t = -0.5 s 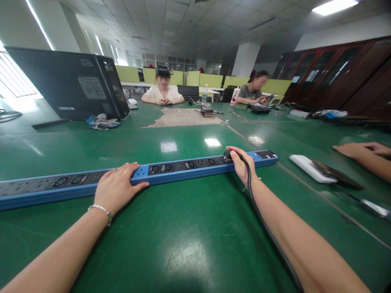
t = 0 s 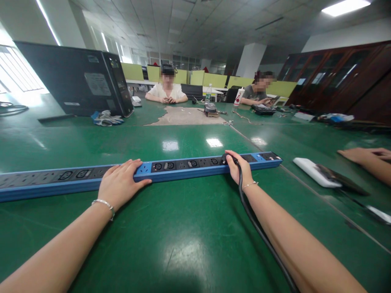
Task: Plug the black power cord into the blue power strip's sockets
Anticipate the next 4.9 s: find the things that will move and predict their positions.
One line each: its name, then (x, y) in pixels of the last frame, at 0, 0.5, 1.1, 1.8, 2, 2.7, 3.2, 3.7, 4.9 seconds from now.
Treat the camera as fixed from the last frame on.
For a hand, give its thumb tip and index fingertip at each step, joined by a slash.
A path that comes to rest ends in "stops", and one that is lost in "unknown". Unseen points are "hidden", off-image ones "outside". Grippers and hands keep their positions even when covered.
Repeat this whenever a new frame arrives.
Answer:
black power cord with plug: (244, 203) (236, 206) (217, 212) (189, 212) (187, 213) (187, 211) (162, 214) (145, 219) (143, 224)
left hand: (149, 179)/(142, 163) (149, 179)/(142, 163) (150, 179)/(143, 163) (150, 179)/(144, 163) (150, 179)/(144, 163) (148, 178)/(138, 161) (147, 177)/(138, 161) (140, 173)/(138, 159) (134, 162)/(136, 153)
right hand: (228, 156)/(224, 153) (225, 160)/(221, 155) (197, 157)/(194, 153) (179, 160)/(178, 155) (180, 163)/(179, 156) (183, 160)/(183, 152) (145, 163)/(146, 156) (140, 168)/(142, 159) (165, 179)/(160, 165)

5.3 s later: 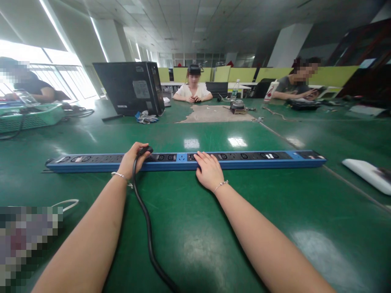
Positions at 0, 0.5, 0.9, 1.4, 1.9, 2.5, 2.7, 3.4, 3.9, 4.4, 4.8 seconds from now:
black power cord with plug: (142, 203) (139, 204) (139, 204) (140, 205) (157, 202) (172, 203) (172, 202) (173, 202) (175, 200) (220, 202) (218, 207)
left hand: (150, 152)/(148, 146) (149, 157)/(148, 150) (150, 158)/(148, 152) (150, 161)/(149, 153) (169, 153)/(167, 145) (183, 158)/(183, 152) (184, 159)/(183, 153) (177, 163)/(178, 150) (182, 164)/(179, 151) (190, 167)/(180, 152) (190, 168)/(181, 152)
right hand: (199, 168)/(194, 156) (199, 167)/(194, 157) (199, 168)/(193, 157) (198, 168)/(194, 156) (198, 167)/(193, 156) (197, 168)/(193, 156) (197, 168)/(194, 156) (179, 162)/(177, 153) (184, 154)/(178, 147) (216, 154)/(212, 147) (213, 155)/(209, 148)

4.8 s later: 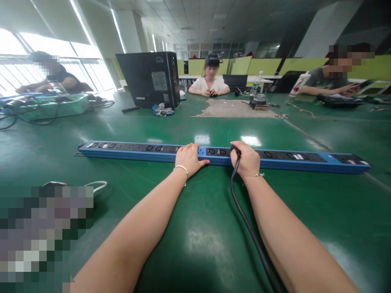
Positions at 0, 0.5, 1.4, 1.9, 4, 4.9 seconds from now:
black power cord with plug: (236, 203) (243, 207) (259, 206) (241, 205) hidden (301, 218)

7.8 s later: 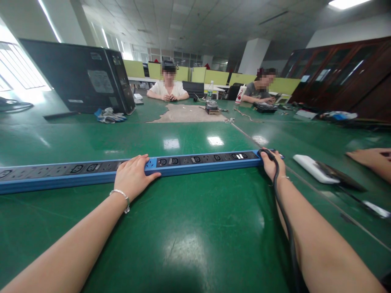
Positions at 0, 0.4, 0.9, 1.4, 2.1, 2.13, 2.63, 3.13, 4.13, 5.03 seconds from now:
black power cord with plug: (280, 203) (287, 202) (279, 203) (278, 205) (277, 206) (277, 206) (274, 207) (276, 207) (239, 204) (232, 210)
right hand: (263, 153)/(261, 150) (271, 148)/(268, 145) (258, 150)/(256, 149) (257, 150)/(256, 149) (258, 150)/(256, 153) (258, 150)/(256, 153) (254, 154)/(254, 150) (265, 149)/(261, 148) (227, 156)/(225, 150) (214, 151)/(214, 145)

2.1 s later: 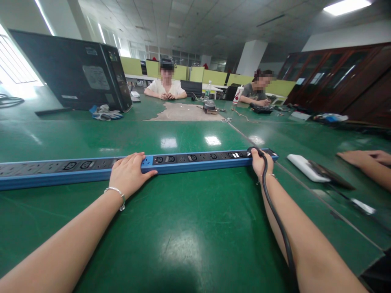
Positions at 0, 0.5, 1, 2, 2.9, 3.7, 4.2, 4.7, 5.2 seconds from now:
black power cord with plug: (271, 203) (268, 205) (270, 205) (234, 202) (227, 208) (201, 206) (194, 208) (191, 208) (190, 207)
right hand: (253, 149)/(251, 152) (250, 153)/(250, 150) (260, 149)/(256, 147) (223, 155)/(221, 149) (210, 150)/(210, 144) (184, 152)/(183, 149) (178, 154)/(178, 151) (181, 158)/(182, 152) (181, 158)/(183, 151)

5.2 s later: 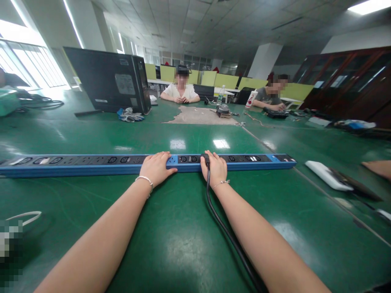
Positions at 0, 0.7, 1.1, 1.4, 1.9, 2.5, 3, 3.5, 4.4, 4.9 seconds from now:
black power cord with plug: (210, 203) (186, 204) (175, 207) (173, 208) (169, 206) (165, 203) (135, 212) (133, 213) (131, 211) (161, 207)
left hand: (176, 169)/(171, 156) (171, 165)/(167, 155) (167, 160)/(167, 156) (170, 162)/(173, 150) (175, 162)/(174, 153) (159, 150)/(156, 142) (139, 157)/(139, 150) (139, 161)/(140, 153) (140, 149)/(138, 139) (173, 157)/(172, 150)
right hand: (202, 159)/(203, 152) (174, 153)/(176, 148) (170, 156)/(173, 153) (172, 161)/(174, 151) (181, 173)/(177, 157) (182, 171)/(177, 157) (182, 170)/(177, 157) (182, 170)/(177, 157) (183, 169)/(179, 154) (182, 168)/(180, 154)

